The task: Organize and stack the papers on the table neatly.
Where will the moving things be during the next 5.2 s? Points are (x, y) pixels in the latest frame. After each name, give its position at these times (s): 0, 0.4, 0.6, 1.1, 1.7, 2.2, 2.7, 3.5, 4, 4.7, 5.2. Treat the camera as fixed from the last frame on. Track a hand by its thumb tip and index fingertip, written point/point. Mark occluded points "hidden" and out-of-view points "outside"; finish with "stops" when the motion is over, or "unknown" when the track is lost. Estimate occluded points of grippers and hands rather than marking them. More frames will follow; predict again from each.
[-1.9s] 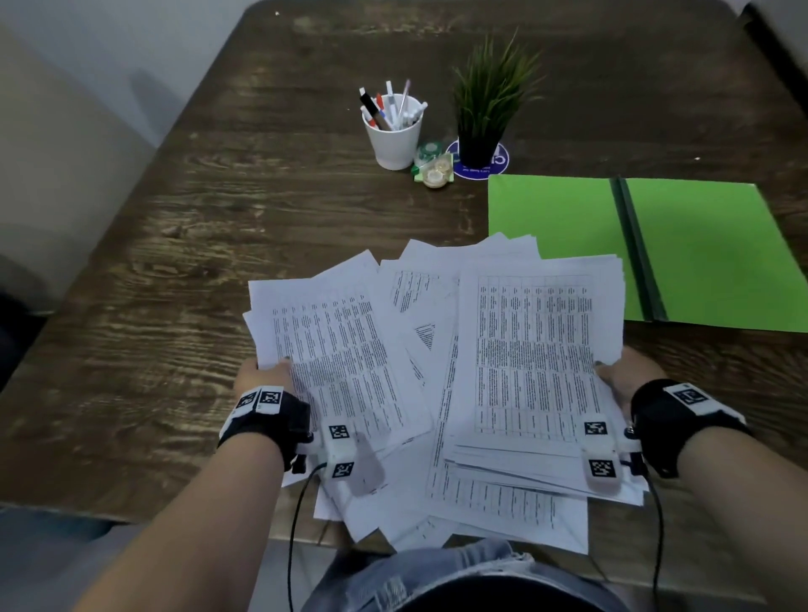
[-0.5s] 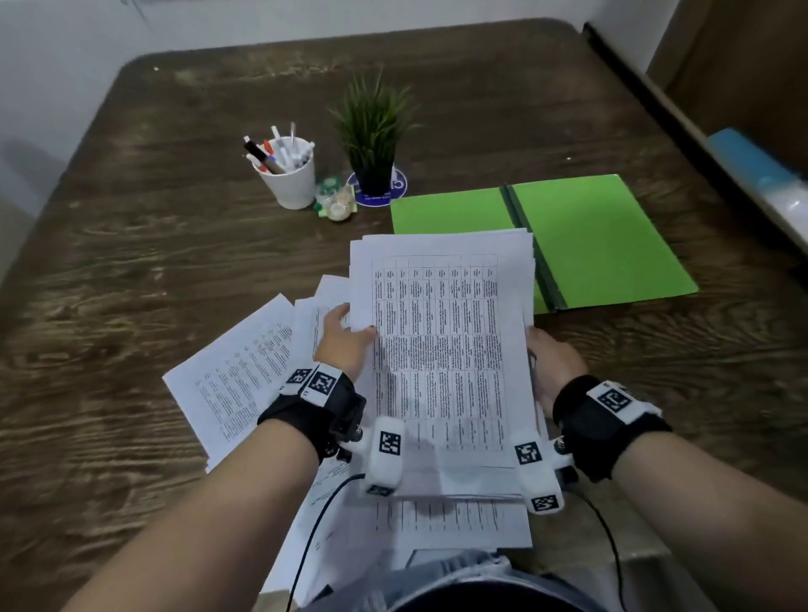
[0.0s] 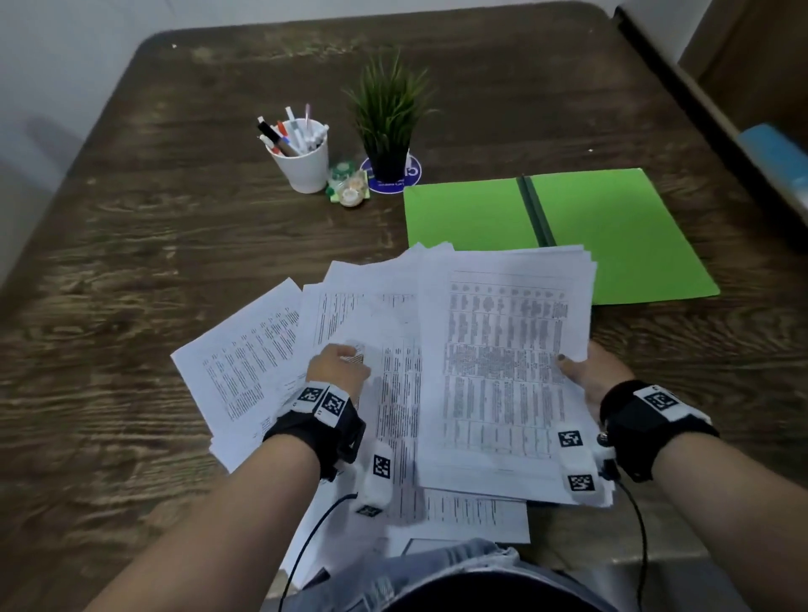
stack of printed papers: (508, 370) (518, 374) (523, 372) (527, 369) (521, 375) (522, 374) (521, 376) (522, 376) (522, 377) (467, 366) (423, 378)
printed paper sheet: (391, 410) (406, 395) (409, 389) (352, 415) (381, 400) (379, 409) (362, 427) (369, 422) (305, 361) (398, 359) hidden
left hand: (367, 367)/(355, 353) (411, 411)/(364, 382) (389, 396)/(371, 385) (324, 362)/(306, 345) (377, 363)/(356, 326) (351, 339)/(350, 341) (342, 386)/(318, 351) (340, 361)/(332, 349) (239, 317)/(245, 302) (322, 310)/(316, 303) (352, 341)/(325, 307)
right hand: (552, 357)/(550, 346) (562, 361)/(570, 358) (567, 360)/(576, 356) (556, 360)/(564, 347) (566, 364)/(563, 352) (548, 352)/(557, 346) (558, 365)/(558, 355) (565, 364)/(566, 353) (564, 364)/(564, 352) (482, 347)/(480, 333) (479, 340)/(487, 336)

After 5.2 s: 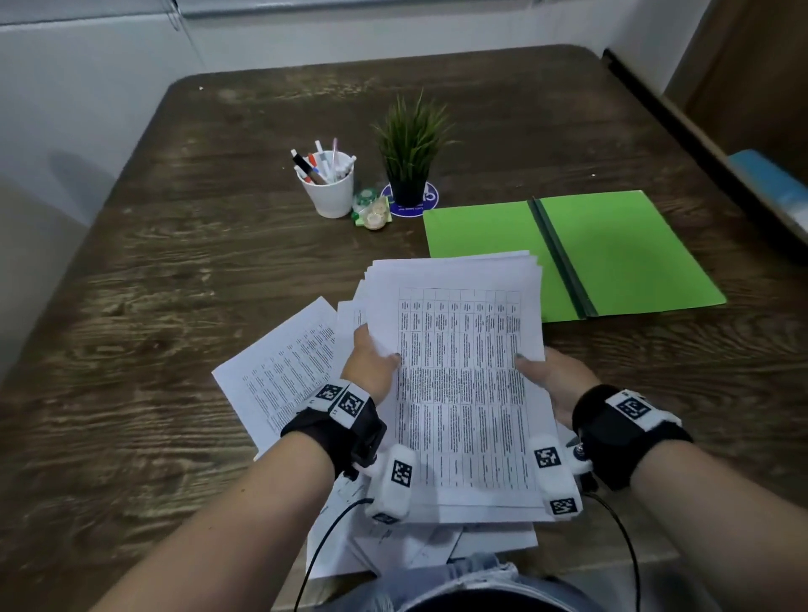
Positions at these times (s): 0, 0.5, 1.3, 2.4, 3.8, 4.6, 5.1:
stack of printed papers: (460, 385) (505, 400) (546, 387) (540, 393) (399, 385) (522, 378) (522, 377)
printed paper sheet: (432, 426) (432, 426) (439, 392) (412, 400) hidden hidden hidden
printed paper sheet: hidden (379, 325) (379, 325) (379, 325) hidden (396, 372) (405, 375)
left hand: (393, 350)/(365, 319) (400, 371)/(383, 347) (388, 378)/(362, 374) (351, 368)/(340, 372) (328, 368)/(312, 344) (377, 375)/(325, 365) (366, 365)/(354, 371)
right hand: (511, 347)/(514, 345) (553, 372)/(553, 357) (595, 375)/(594, 362) (584, 380)/(584, 366) (455, 352)/(463, 344) (567, 372)/(577, 364) (572, 367)/(573, 358)

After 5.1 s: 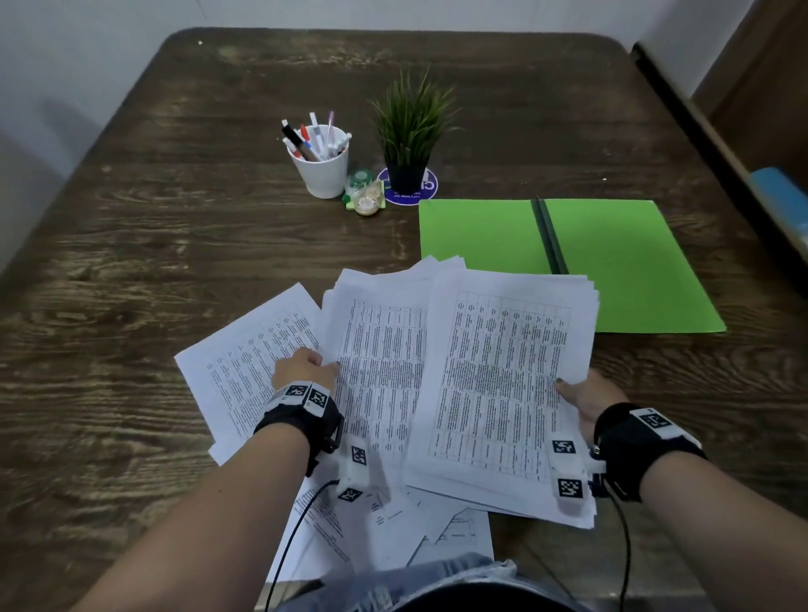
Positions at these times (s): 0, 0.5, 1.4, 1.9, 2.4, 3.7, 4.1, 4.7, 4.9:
stack of printed papers: (502, 387) (505, 385) (500, 370) (489, 351) (415, 361) (509, 389) (510, 388) (504, 399) (505, 399)
printed paper sheet: (379, 375) (327, 379) (320, 265) (392, 315) hidden hidden hidden hidden hidden
printed paper sheet: hidden (406, 331) (406, 331) hidden hidden (385, 368) (345, 365) (281, 360) (268, 339)
printed paper sheet: (250, 362) (250, 362) (250, 362) (250, 362) (250, 362) (250, 362) (259, 363) (273, 364) (262, 345)
left hand: (338, 361)/(324, 366) (263, 373)/(257, 370) (243, 254)/(251, 244) (306, 281)/(309, 275) (342, 321)/(326, 299) (347, 362)/(338, 372) unknown
right hand: (555, 383)/(557, 373) (554, 379)/(555, 367) (546, 359)/(557, 350) (492, 337)/(495, 325) (507, 334)/(492, 344) (570, 389)/(574, 380) (566, 388)/(572, 382) (560, 394)/(566, 386) (559, 390)/(565, 392)

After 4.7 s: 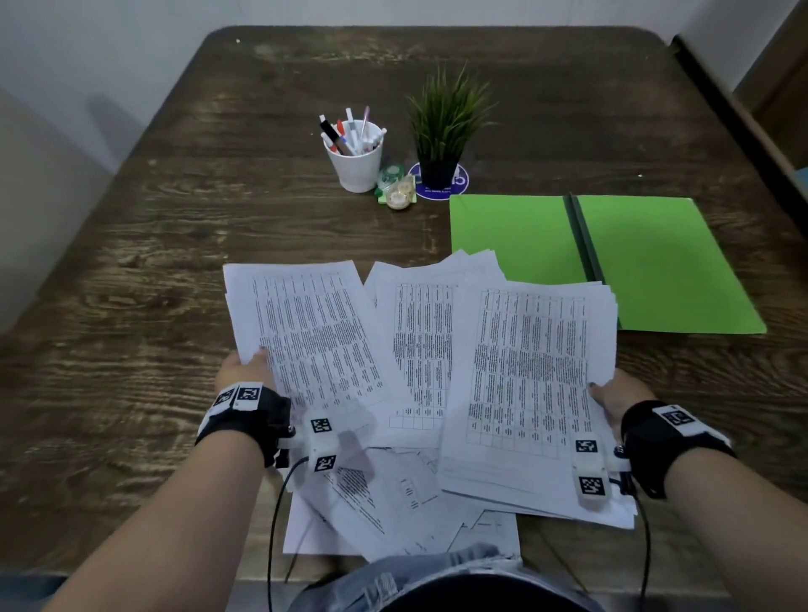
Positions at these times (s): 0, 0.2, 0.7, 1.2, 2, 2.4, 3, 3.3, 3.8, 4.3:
stack of printed papers: (532, 394) (533, 394) (528, 386) (539, 369) (483, 365) (526, 380) (535, 386) (533, 386) (533, 382) (538, 357)
printed paper sheet: (316, 347) (305, 326) (327, 220) (465, 312) hidden hidden hidden hidden hidden hidden
printed paper sheet: (309, 351) (300, 332) (328, 224) (461, 313) hidden hidden hidden hidden hidden hidden
printed paper sheet: (419, 347) (419, 347) (419, 347) (419, 347) (419, 347) (419, 347) (434, 340) (430, 331) (379, 312) (372, 218)
left hand: (264, 353)/(258, 360) (252, 324)/(250, 325) (255, 221)/(243, 189) (385, 291)/(384, 258) (412, 326)/(396, 312) (399, 341)/(389, 332) (414, 337)/(404, 340) (402, 335)/(393, 330) (315, 307)/(311, 308) (282, 222)/(281, 207)
right hand: (590, 391)/(595, 384) (589, 386)/(595, 389) (588, 383)/(594, 376) (561, 352)/(560, 339) (532, 350)/(540, 342) (576, 381)/(578, 366) (583, 379)/(589, 375) (586, 382)/(595, 377) (585, 379)/(594, 375) (592, 350)/(604, 349)

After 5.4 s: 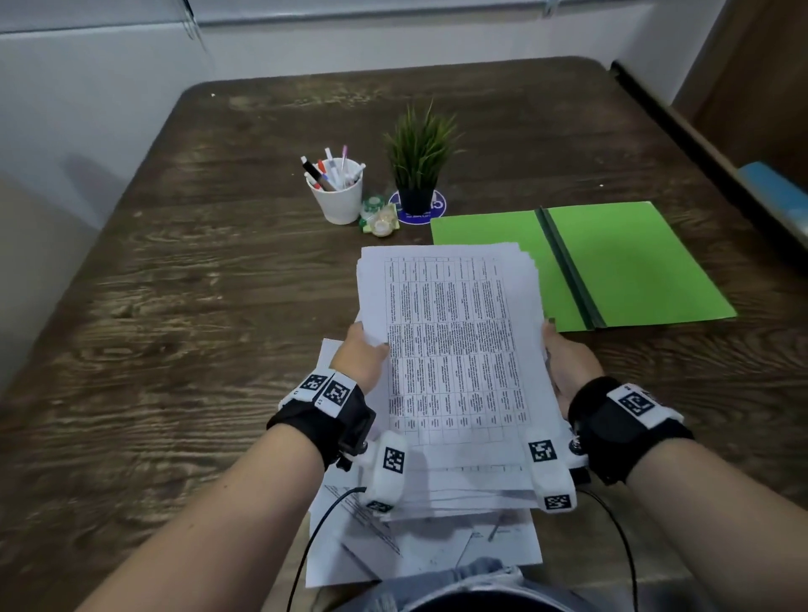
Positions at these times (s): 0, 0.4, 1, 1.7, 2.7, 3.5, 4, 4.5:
stack of printed papers: (454, 372) (474, 390) (550, 385) (540, 388) (539, 389) (508, 392) (480, 395) (499, 408)
printed paper sheet: (374, 318) (374, 318) (405, 340) (410, 387) (401, 375) (459, 317) (481, 379) hidden
left hand: (384, 341)/(367, 325) (409, 363)/(395, 347) (416, 375)/(397, 366) (363, 375)/(355, 366) (343, 341)/(340, 339) (368, 288)/(372, 288) (410, 361)/(391, 343) (424, 387)/(418, 374)
right hand: (534, 318)/(518, 347) (525, 377)/(527, 354) (596, 386)/(601, 378) (586, 386)/(593, 375) (585, 388)/(594, 380) unknown

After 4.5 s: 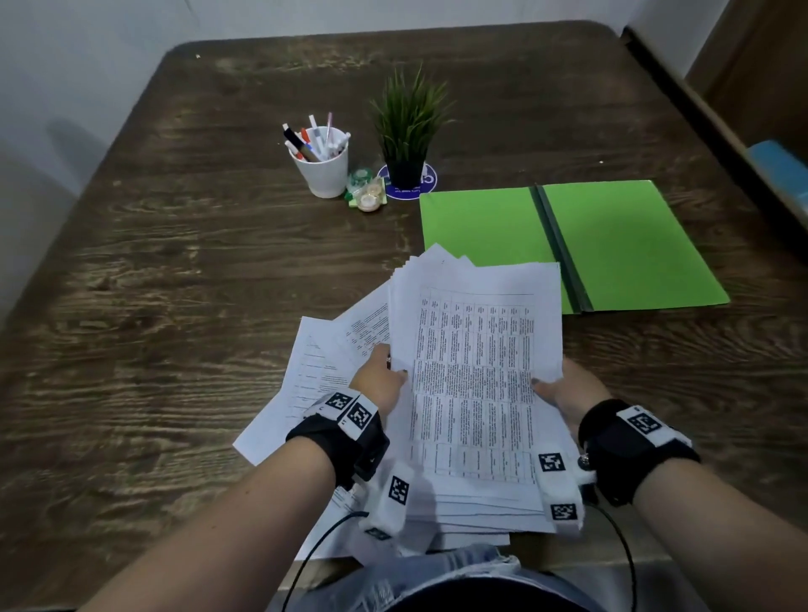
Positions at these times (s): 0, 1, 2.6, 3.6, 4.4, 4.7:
stack of printed papers: (477, 391) (514, 372) (543, 354) (480, 396) (538, 395) (531, 384)
printed paper sheet: (366, 328) (418, 327) (431, 299) hidden hidden hidden
left hand: (400, 368)/(396, 355) (400, 316)/(387, 302) (356, 296)/(357, 284) (404, 389)/(394, 370) (375, 356)/(360, 354) (362, 367)/(355, 353)
right hand: (524, 381)/(529, 364) (565, 367)/(568, 357) (540, 346)/(548, 329) (526, 379)/(532, 366) (583, 383)/(590, 378) (576, 373)/(584, 366)

